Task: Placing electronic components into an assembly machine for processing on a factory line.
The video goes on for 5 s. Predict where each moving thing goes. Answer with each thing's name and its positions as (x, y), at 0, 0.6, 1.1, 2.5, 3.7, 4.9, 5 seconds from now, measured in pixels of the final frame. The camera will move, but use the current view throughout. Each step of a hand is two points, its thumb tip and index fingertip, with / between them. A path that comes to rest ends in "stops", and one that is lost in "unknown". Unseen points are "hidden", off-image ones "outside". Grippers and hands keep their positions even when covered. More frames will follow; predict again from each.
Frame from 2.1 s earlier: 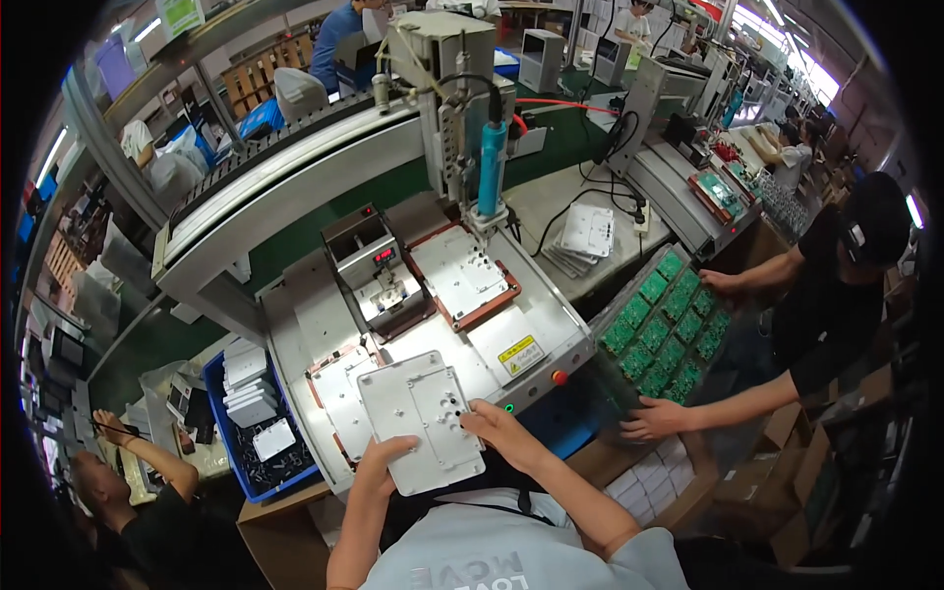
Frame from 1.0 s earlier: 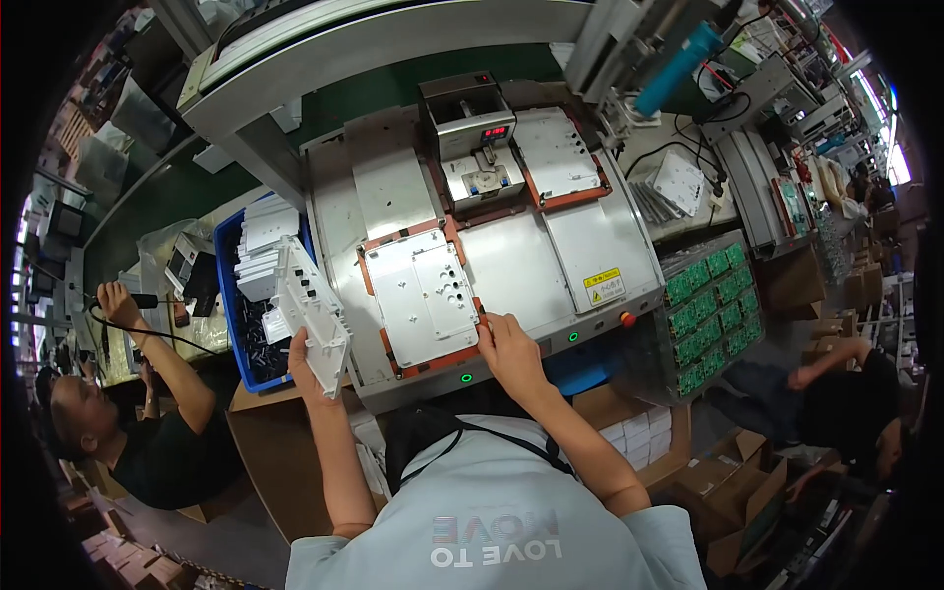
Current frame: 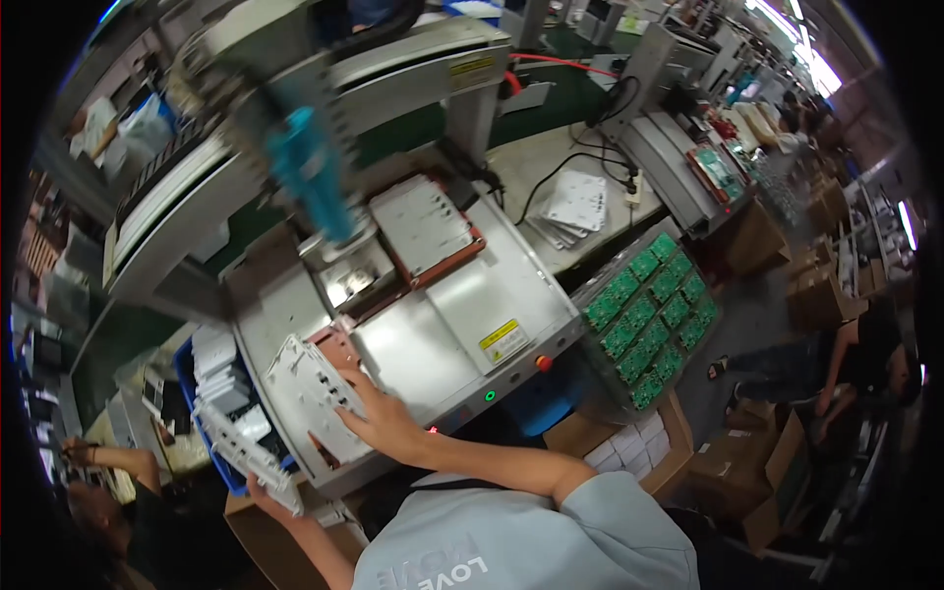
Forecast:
white ribbed plastic panel: (248, 454) (284, 455) (319, 427) (329, 398) (336, 392) (314, 371) (314, 371)
white ribbed plastic panel: (317, 395) (569, 198) (560, 195) stops
left hand: (247, 475)/(252, 452) (285, 472)/(279, 448) (314, 445)/(301, 419) (378, 420)/(348, 388) (378, 413)/(351, 376) (306, 459)/(293, 447) (305, 459)/(289, 447)
right hand: (346, 411)/(352, 375) (585, 199)/(601, 202) (527, 268)/(521, 257) (434, 370)/(432, 360) (332, 323)/(345, 319) (399, 454)/(412, 448) (406, 447)/(416, 439)

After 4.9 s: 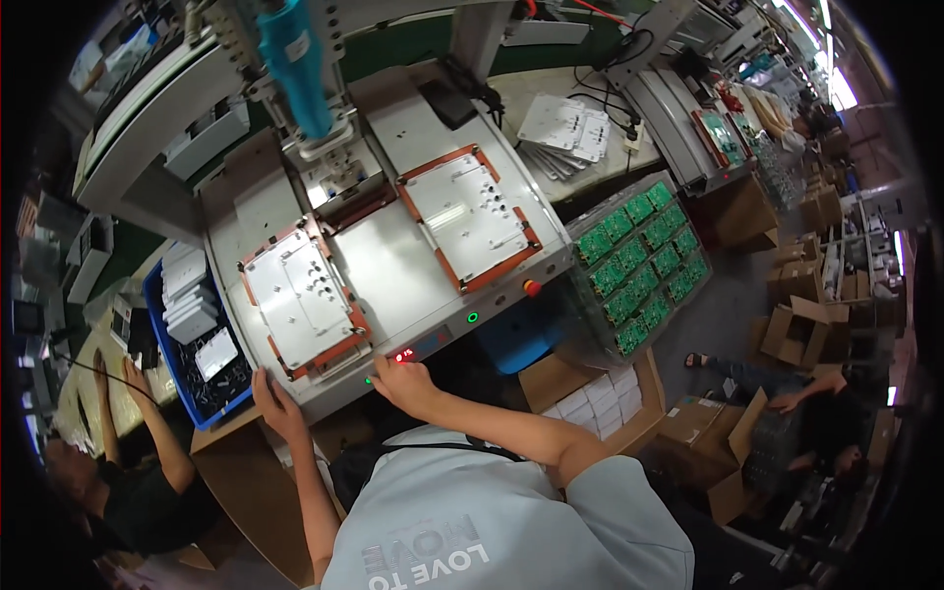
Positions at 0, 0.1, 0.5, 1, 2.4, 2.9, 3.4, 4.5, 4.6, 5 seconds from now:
white ribbed plastic panel: (468, 215) (468, 215) (468, 215) (468, 215) (594, 55) (594, 97) (585, 100) (602, 91) hidden hidden
left hand: (273, 384)/(261, 370) (272, 383)/(256, 369) (262, 386)/(247, 378) (257, 396)/(250, 392) (254, 411)/(256, 416) (259, 421)/(255, 422) (258, 421)/(258, 422) (254, 402)/(250, 399) (264, 409)/(262, 400) (322, 476)/(320, 476)
right hand: (372, 379)/(386, 372) (380, 370)/(392, 362) (515, 241)/(525, 228) (468, 162)/(479, 159) (611, 57)/(619, 67) (609, 94)/(613, 91) (588, 107)/(594, 102) (441, 267)/(422, 234) (402, 342)/(384, 315) (368, 490)/(359, 487)

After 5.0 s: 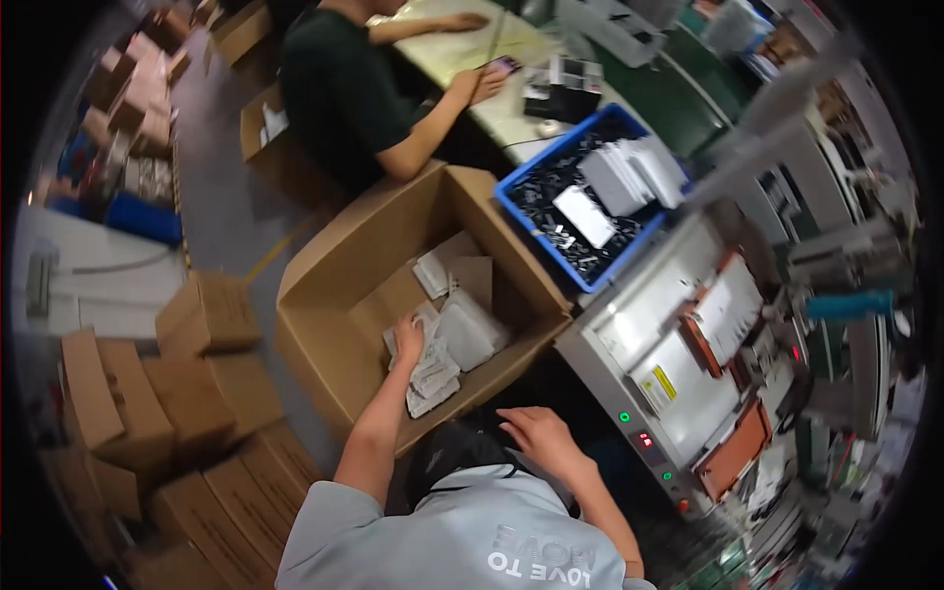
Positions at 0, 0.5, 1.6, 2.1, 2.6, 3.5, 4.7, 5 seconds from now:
white ribbed plastic panel: hidden (418, 326) (404, 296) (451, 266) (638, 275) (727, 395) (510, 301) (600, 283)
small white cover plate: (584, 215) (584, 215) (584, 215) (584, 215) (584, 215) (584, 215) (574, 206) (629, 285)
small black clip: hidden hidden hidden hidden (677, 332) (725, 409) (536, 305) hidden
left hand: (428, 318)/(424, 312) (427, 343)/(407, 333) (385, 327)/(386, 313) (410, 291)/(431, 281) (588, 307)/(597, 280) (670, 441)/(684, 406) (477, 286)/(489, 289) (574, 258)/(582, 269)
right hand: (511, 426)/(508, 414) (477, 397)/(472, 383) (558, 240)/(567, 233) (570, 227)/(578, 230) (667, 346)/(671, 330) (728, 415)/(724, 398) (585, 206)/(584, 202) (638, 312)/(633, 303)

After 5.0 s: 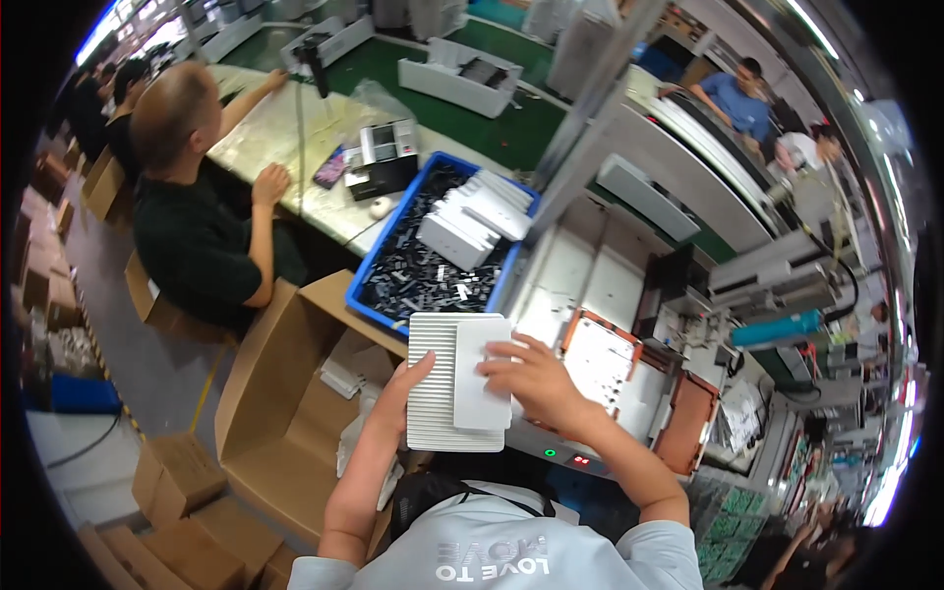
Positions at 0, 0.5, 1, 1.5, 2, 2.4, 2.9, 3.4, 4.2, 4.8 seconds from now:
white ribbed plastic panel: (454, 382) (599, 425) (703, 429) (676, 418) (679, 420) (681, 420) (696, 413) stops
small white cover plate: (482, 373) (633, 439) hidden hidden hidden hidden hidden hidden hidden hidden
left hand: (430, 355)/(446, 354) (582, 362)/(592, 385) (673, 469)/(686, 450) (654, 460)/(672, 433) (654, 458)/(675, 434) (654, 459)/(679, 436) (479, 445)/(487, 446) (373, 480)/(362, 472) (346, 466)/(335, 462) (343, 465)/(336, 454)
right hand: (510, 382)/(497, 382) (631, 457)/(626, 442) (722, 434)/(720, 429) (701, 421)/(704, 414) (704, 402)/(706, 394) (676, 469)/(678, 465) (612, 444)/(621, 425) (608, 399)/(617, 387) (648, 387)/(644, 383) (625, 479)/(619, 479)

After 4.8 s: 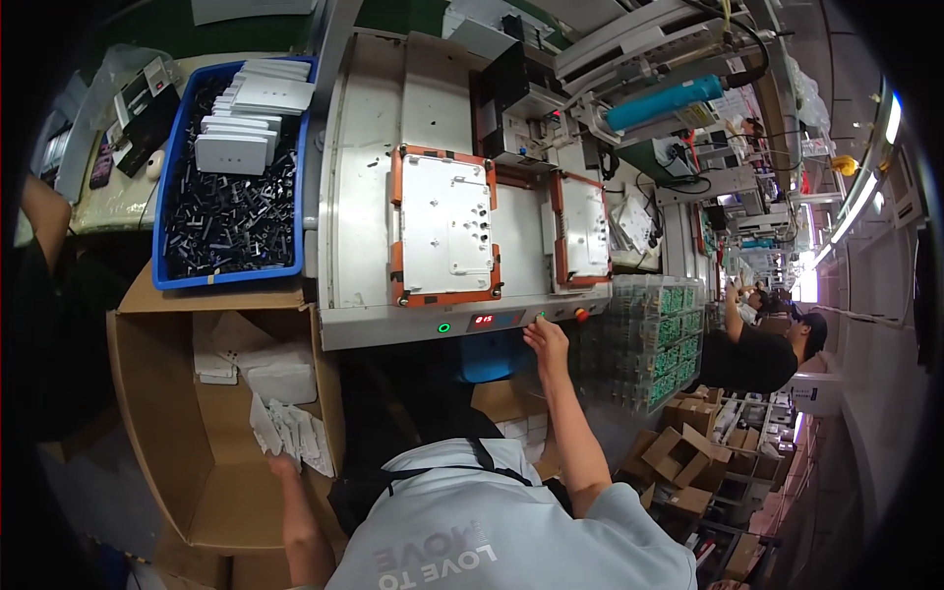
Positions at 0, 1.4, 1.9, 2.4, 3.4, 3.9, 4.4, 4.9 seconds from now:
white ribbed plastic panel: (447, 226) (473, 223) (661, 219) (659, 221) hidden hidden hidden hidden
white ribbed plastic panel: (267, 426) (227, 436) (191, 392) (202, 438) (200, 328) (256, 395) (245, 416) (248, 378)
left hand: (279, 451)/(267, 445) (243, 460)/(241, 450) (212, 426)/(211, 410) (247, 477)/(219, 469) (197, 415)/(181, 380) (212, 440)/(212, 415) (199, 444)/(197, 426) (193, 392)/(193, 374)
right hand: (542, 318)/(536, 321) (502, 252)/(513, 234) (667, 232)/(664, 231) (662, 227)/(670, 230) unknown

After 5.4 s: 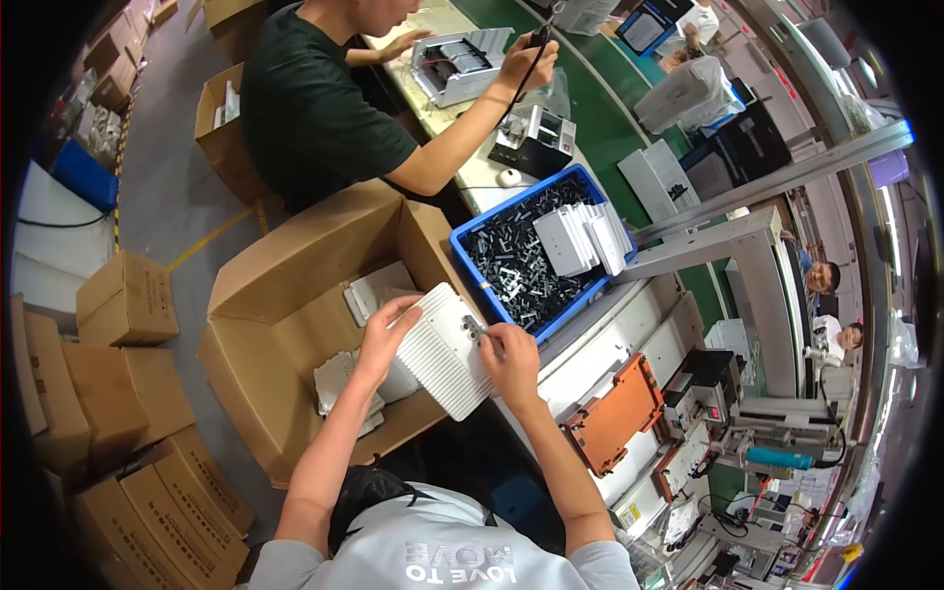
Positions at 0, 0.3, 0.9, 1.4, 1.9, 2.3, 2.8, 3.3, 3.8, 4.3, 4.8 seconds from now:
white ribbed plastic panel: (448, 351) (441, 345) (428, 338) (418, 346) (451, 387) (547, 487) (581, 537) (582, 524) (631, 423) (607, 399) (605, 402)
small white cover plate: (556, 243) (556, 243) (556, 243) (554, 233) (529, 355) (547, 518) (576, 565) (581, 547) hidden hidden hidden
small black clip: (475, 327) (475, 323) (451, 317) (435, 321) hidden hidden hidden hidden hidden hidden hidden
left hand: (416, 310)/(421, 302) (406, 304)/(412, 297) (393, 302)/(399, 295) (373, 325)/(377, 307) (455, 315)/(458, 315) (595, 452)/(587, 447) (622, 521)/(611, 513) (635, 496)/(615, 494) (595, 444)/(608, 431) (582, 438)/(609, 419) (581, 433)/(616, 418)
right hand: (485, 339)/(494, 334) (485, 335)/(493, 328) (527, 274)/(540, 264) (555, 258)/(577, 234) (546, 385)/(557, 329) (568, 521)/(563, 499) (584, 571)/(595, 555) (589, 554)/(601, 542) (638, 438)/(640, 436) (612, 424)/(612, 432) (652, 404)/(652, 395)

